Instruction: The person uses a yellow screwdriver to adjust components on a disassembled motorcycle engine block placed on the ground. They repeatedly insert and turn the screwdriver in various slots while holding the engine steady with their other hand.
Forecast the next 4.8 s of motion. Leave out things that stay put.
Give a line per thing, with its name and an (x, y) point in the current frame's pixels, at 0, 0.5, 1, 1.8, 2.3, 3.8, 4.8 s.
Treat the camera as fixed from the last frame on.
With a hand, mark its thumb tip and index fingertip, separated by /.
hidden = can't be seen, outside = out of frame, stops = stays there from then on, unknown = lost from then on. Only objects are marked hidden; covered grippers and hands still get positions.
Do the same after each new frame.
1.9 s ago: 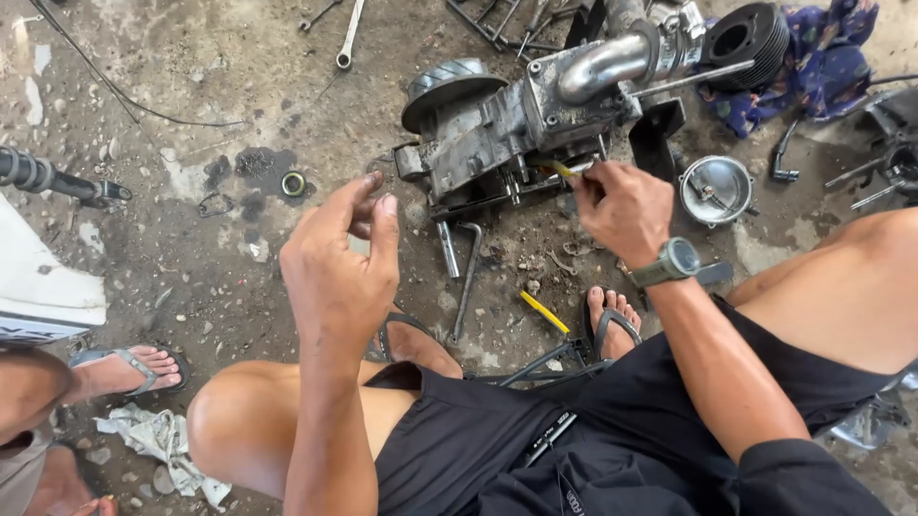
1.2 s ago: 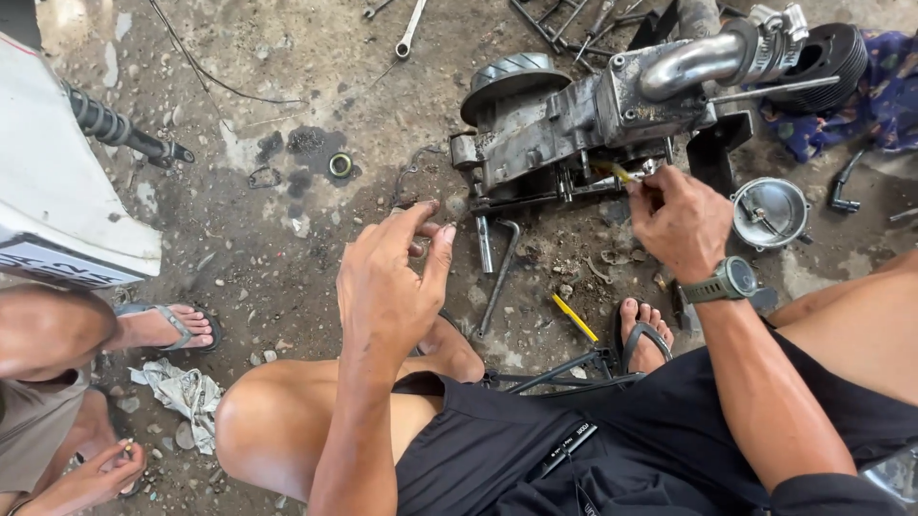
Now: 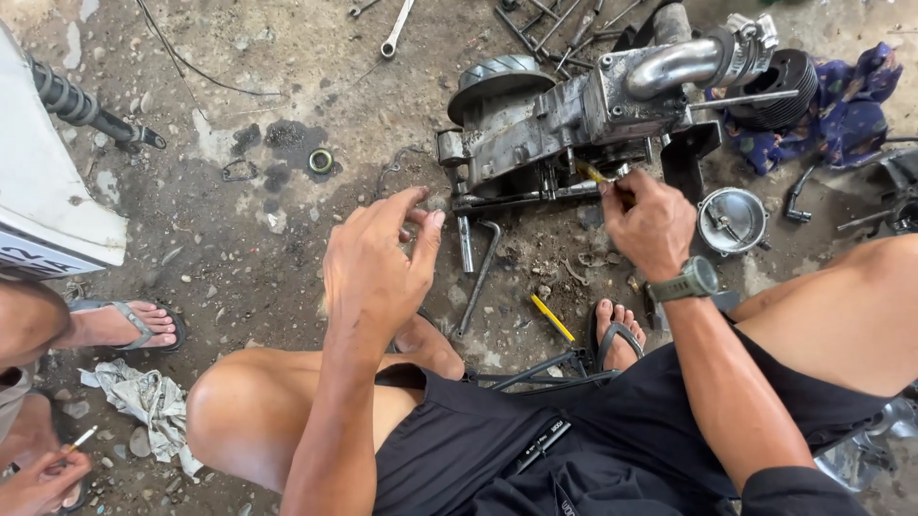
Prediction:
small yellow-handled brush tool: (600, 178) (605, 176) (620, 174) (615, 164) (642, 171) (601, 181) (610, 176)
left hand: (437, 213)/(423, 195) (435, 211)/(422, 193) (432, 210)/(420, 191) (442, 210)/(429, 189) (441, 215)/(428, 196) (446, 217)/(435, 197) (452, 212)/(442, 194)
right hand: (613, 188)/(618, 194) (612, 186)/(621, 188) (633, 187)/(624, 176) (625, 181)/(625, 178) (645, 176)/(646, 178) (606, 189)/(609, 186) (616, 184)/(618, 188)

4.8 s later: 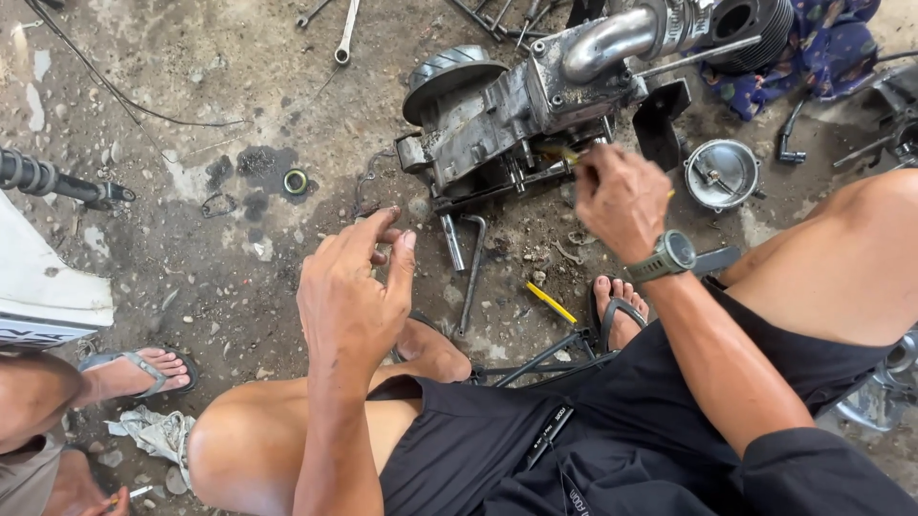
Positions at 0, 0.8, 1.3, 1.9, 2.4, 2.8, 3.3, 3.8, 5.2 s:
small yellow-handled brush tool: (579, 159) (592, 160) (566, 173) (555, 171) (554, 174) (567, 172) (553, 179) (548, 179) (577, 168)
left hand: (407, 235)/(396, 217) (408, 232)/(398, 214) (406, 229)/(396, 212) (405, 230)/(394, 213) (406, 230)/(394, 213) (405, 229)/(393, 212) (405, 229)/(393, 212) (407, 227)/(394, 212) (432, 256)/(417, 224)
right hand: (586, 166)/(590, 169) (596, 168)/(602, 164) (570, 188)/(569, 184) (556, 184)/(553, 187) (555, 183)/(550, 191) (571, 182)/(568, 188) (556, 191)/(555, 198) (558, 196)/(554, 199) (585, 180)/(590, 181)

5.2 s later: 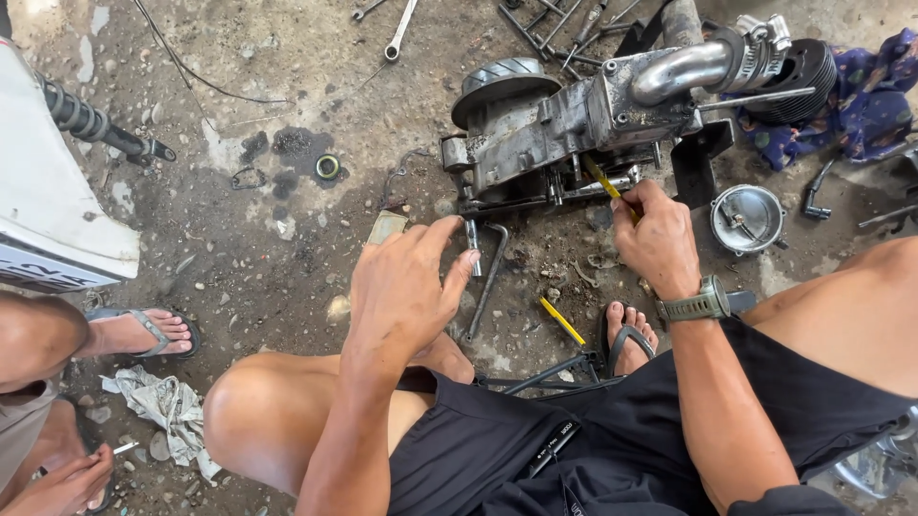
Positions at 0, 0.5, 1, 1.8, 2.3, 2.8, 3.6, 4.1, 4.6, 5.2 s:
small yellow-handled brush tool: (612, 191) (618, 186) (625, 186) (614, 183) (623, 180) (610, 184) (609, 182) (612, 192) (643, 179) (620, 184)
right hand: (619, 203)/(624, 205) (628, 199)/(629, 202) (638, 194)/(641, 199) (624, 191)/(632, 189) (632, 188)/(637, 194) (618, 197)/(626, 196) (615, 196)/(620, 200) (618, 207)/(623, 197) (657, 185)/(655, 192) (633, 193)/(628, 194)

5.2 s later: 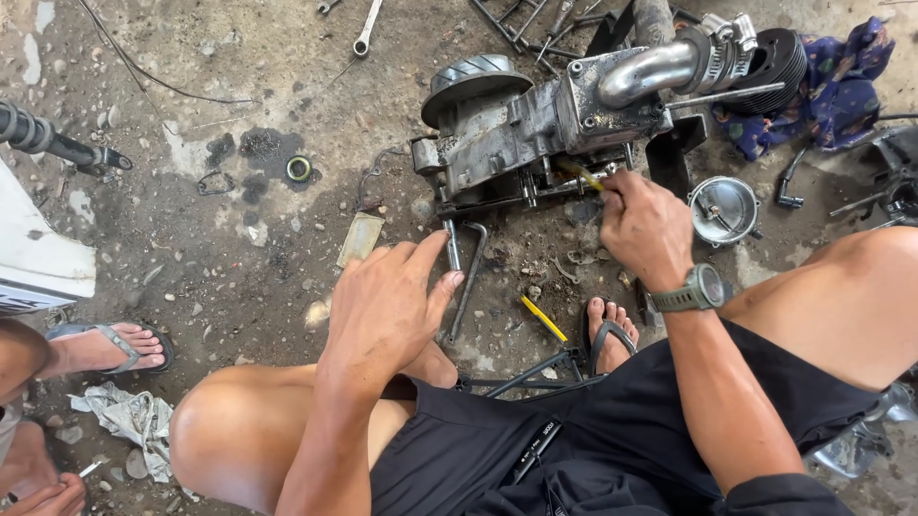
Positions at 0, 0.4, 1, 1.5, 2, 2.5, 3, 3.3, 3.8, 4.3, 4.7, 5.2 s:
small yellow-handled brush tool: (597, 185) (619, 185) (599, 191) (577, 189) (559, 191) (563, 190) (573, 191) (569, 192) (585, 193) (611, 198) (645, 187) (632, 188)
right hand: (610, 194)/(605, 194) (623, 199)/(625, 193) (608, 201)/(606, 198) (579, 200)/(572, 205) (559, 205)/(552, 211) (563, 204)/(557, 211) (573, 206)/(568, 210) (570, 208)/(564, 210) (587, 205)/(583, 216) (618, 209)/(621, 220) (659, 193)/(656, 210) (648, 195)/(645, 210)

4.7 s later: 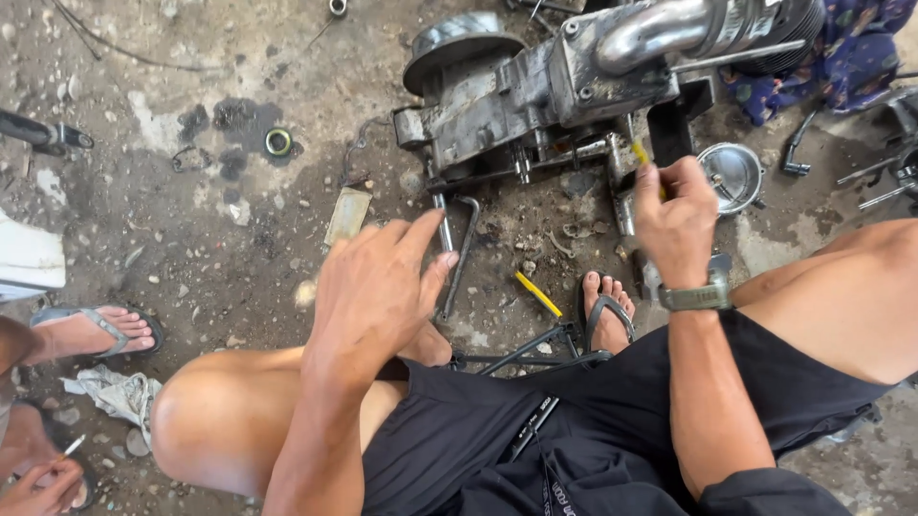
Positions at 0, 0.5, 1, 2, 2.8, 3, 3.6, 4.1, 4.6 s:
small yellow-handled brush tool: (643, 158) (630, 159) (666, 143) (660, 124) (651, 130) (671, 124) (651, 129) (672, 124) (637, 134)
right hand: (657, 164)/(654, 182) (646, 165)/(643, 183) (672, 147)/(690, 159) (674, 121)/(691, 137) (655, 128)/(672, 142) (682, 124)/(697, 128) (657, 128)/(670, 142) (683, 123)/(696, 129) (646, 133)/(661, 152)

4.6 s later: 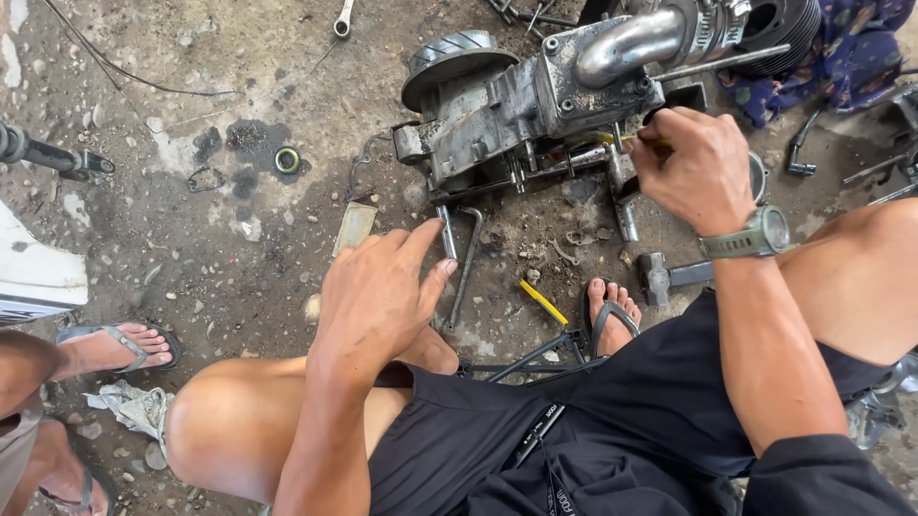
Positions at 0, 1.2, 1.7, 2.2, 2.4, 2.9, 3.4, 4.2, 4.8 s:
small yellow-handled brush tool: (631, 140) (613, 155) (598, 147) (615, 146) (674, 140) (663, 139) (611, 155) (654, 145) (625, 151)
left hand: (447, 265)/(437, 222) (450, 266)/(439, 226) (451, 267)/(440, 227) (453, 263)/(442, 223) (446, 267)/(436, 226) (451, 267)/(439, 226) (451, 264)/(440, 224) (473, 247)/(464, 211) (472, 245)/(459, 212)
right hand: (640, 140)/(656, 158) (617, 157)/(639, 162) (602, 150)/(628, 157) (624, 144)/(643, 160) (680, 134)/(703, 155) (665, 135)/(690, 154) (611, 153)/(631, 162) (654, 147)/(670, 152) (625, 155)/(639, 156)

